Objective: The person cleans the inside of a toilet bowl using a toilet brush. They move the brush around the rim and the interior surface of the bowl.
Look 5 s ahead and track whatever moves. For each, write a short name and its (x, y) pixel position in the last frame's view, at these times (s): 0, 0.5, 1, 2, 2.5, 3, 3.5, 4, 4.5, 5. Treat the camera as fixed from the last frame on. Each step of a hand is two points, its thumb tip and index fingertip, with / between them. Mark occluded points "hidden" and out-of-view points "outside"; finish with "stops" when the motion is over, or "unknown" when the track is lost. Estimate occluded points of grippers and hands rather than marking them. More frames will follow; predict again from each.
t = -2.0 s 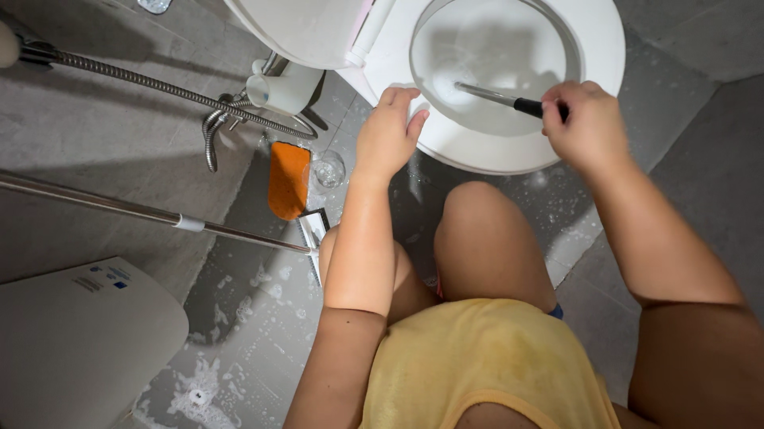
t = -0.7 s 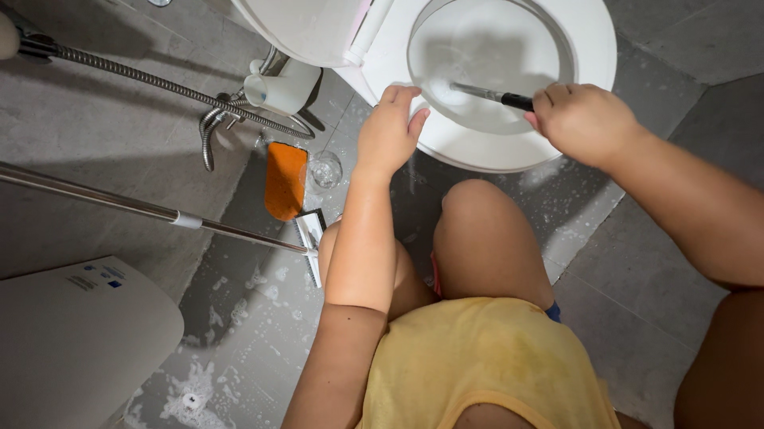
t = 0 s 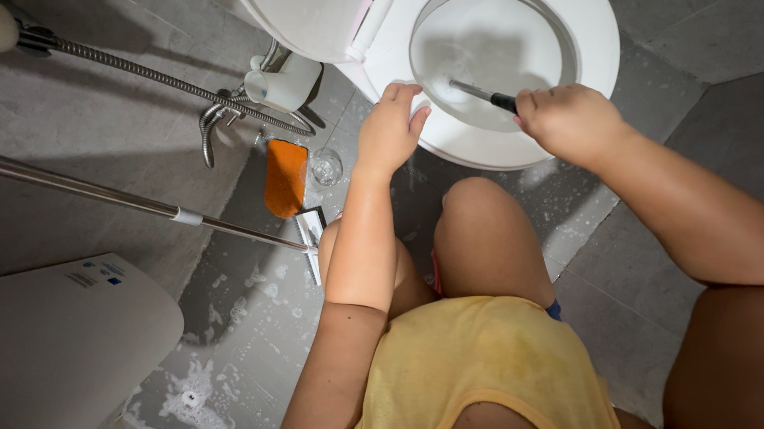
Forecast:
toilet brush with metal shaft and black grip: (485, 95) (497, 90) (491, 92) (495, 95) (495, 94) (489, 98) (475, 55) (472, 48) (474, 43) (483, 66)
right hand: (522, 117)/(539, 110) (535, 118)/(538, 92) (519, 112)/(534, 101) (539, 114)/(530, 100) (543, 121)/(532, 98) (518, 120)/(536, 113) (492, 48)/(491, 33) outside (481, 35)/(486, 33) (503, 67)/(497, 70)

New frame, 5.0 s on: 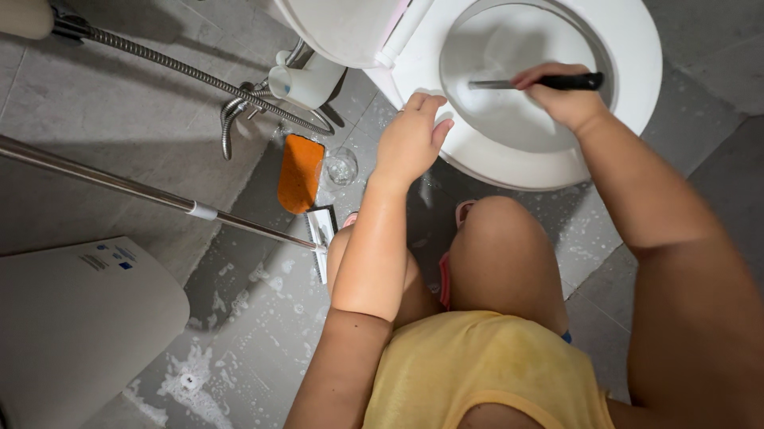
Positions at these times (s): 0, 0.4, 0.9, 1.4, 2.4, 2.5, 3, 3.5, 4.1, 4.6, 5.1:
toilet brush with metal shaft and black grip: (510, 85) (488, 65) (481, 32) (498, 45) (511, 100) (507, 103) (511, 114) stops
right hand: (530, 88)/(523, 91) (500, 55)/(494, 53) (476, 16)/(467, 25) (507, 22)/(503, 29) (512, 112)/(514, 113) (513, 115)/(511, 111) (514, 124)/(513, 120) (512, 132)/(513, 127) stops

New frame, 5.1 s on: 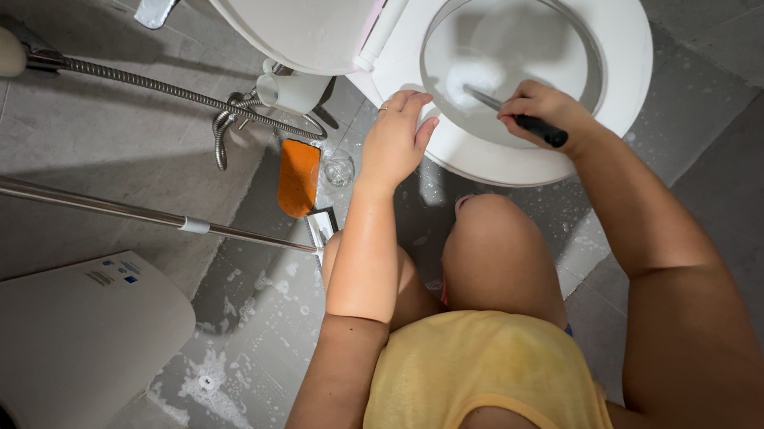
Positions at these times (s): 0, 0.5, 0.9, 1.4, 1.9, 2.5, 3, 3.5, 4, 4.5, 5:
toilet brush with metal shaft and black grip: (498, 106) (498, 104) (497, 109) (502, 105) (499, 105) (516, 108) (534, 113) (578, 97) (581, 108) (518, 117) (506, 115)
left hand: (434, 121)/(429, 98) (433, 120)/(428, 97) (433, 120)/(428, 96) (433, 120)/(427, 96) (433, 121)/(428, 97) (431, 121)/(426, 100) (430, 123)/(425, 99) (429, 121)/(422, 98) (410, 95)/(406, 69) stops
right hand: (504, 125)/(502, 117) (506, 126)/(502, 118) (505, 130)/(503, 123) (509, 125)/(507, 121) (503, 126)/(499, 118) (522, 125)/(519, 110) (563, 134)/(565, 119) (693, 122)/(663, 113) (724, 144)/(688, 139) (544, 145)/(540, 126) (525, 143)/(520, 125)

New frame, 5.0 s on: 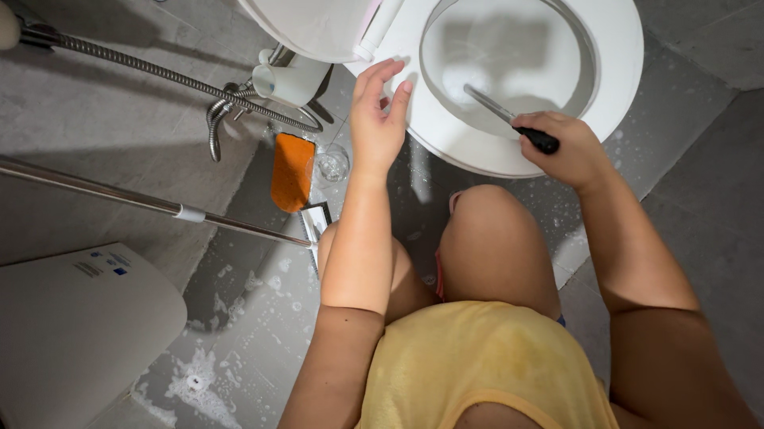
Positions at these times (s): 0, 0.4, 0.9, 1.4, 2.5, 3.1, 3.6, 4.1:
toilet brush with metal shaft and black grip: (503, 113) (496, 108) (505, 106) (518, 98) (512, 98) (509, 97) (508, 96) (510, 89)
left hand: (409, 85)/(404, 65) (413, 84)/(408, 66) (415, 85)/(408, 65) (416, 91)/(410, 72) (428, 95)/(421, 72) stops
right hand: (521, 141)/(516, 123) (511, 135)/(504, 115) (525, 135)/(538, 120) (547, 123)/(566, 126) (553, 119)/(553, 113) (542, 115)/(544, 110) (547, 113)/(544, 106) (556, 111)/(553, 99)

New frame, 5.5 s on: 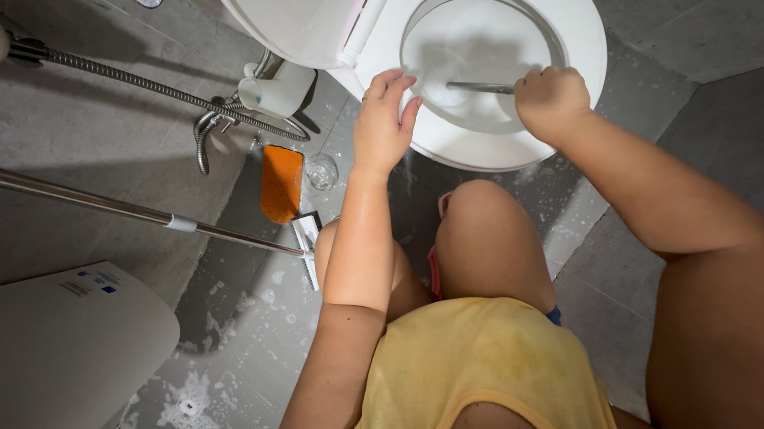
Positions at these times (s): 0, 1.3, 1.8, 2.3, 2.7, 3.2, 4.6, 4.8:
toilet brush with metal shaft and black grip: (494, 88) (490, 104) (493, 105) (490, 103) (494, 97) (484, 96) (493, 107) (494, 106)
right hand: (542, 106)/(536, 93) (534, 118)/(529, 111) (536, 128)/(532, 117) (532, 128)/(527, 114) (533, 119)/(527, 103) (511, 105)/(524, 105) (532, 129)/(527, 116) (534, 133)/(528, 114)

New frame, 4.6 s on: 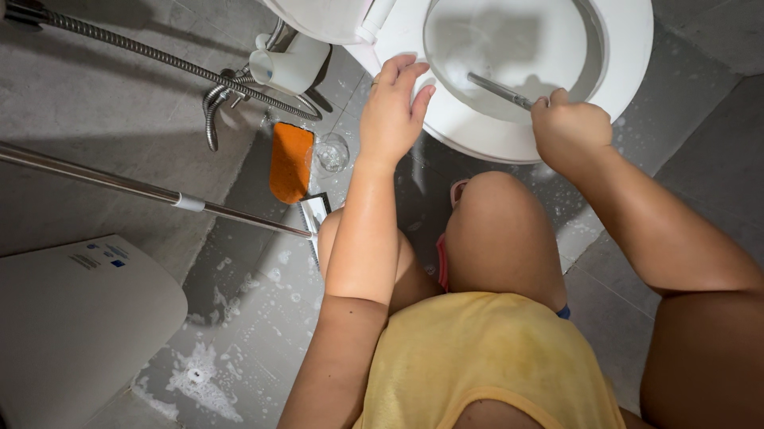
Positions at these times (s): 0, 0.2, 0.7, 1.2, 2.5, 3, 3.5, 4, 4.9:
toilet brush with metal shaft and black grip: (511, 95) (512, 94) (509, 97) (508, 98) (513, 84) (503, 76) (511, 93) (518, 94) (523, 91)
right hand: (550, 122)/(546, 107) (552, 126)/(547, 106) (548, 127)/(543, 109) (548, 129)/(541, 106) (537, 89)/(551, 101) (522, 81)/(527, 80) (533, 97)/(540, 103) (525, 103)/(534, 103) (553, 106)/(554, 107)

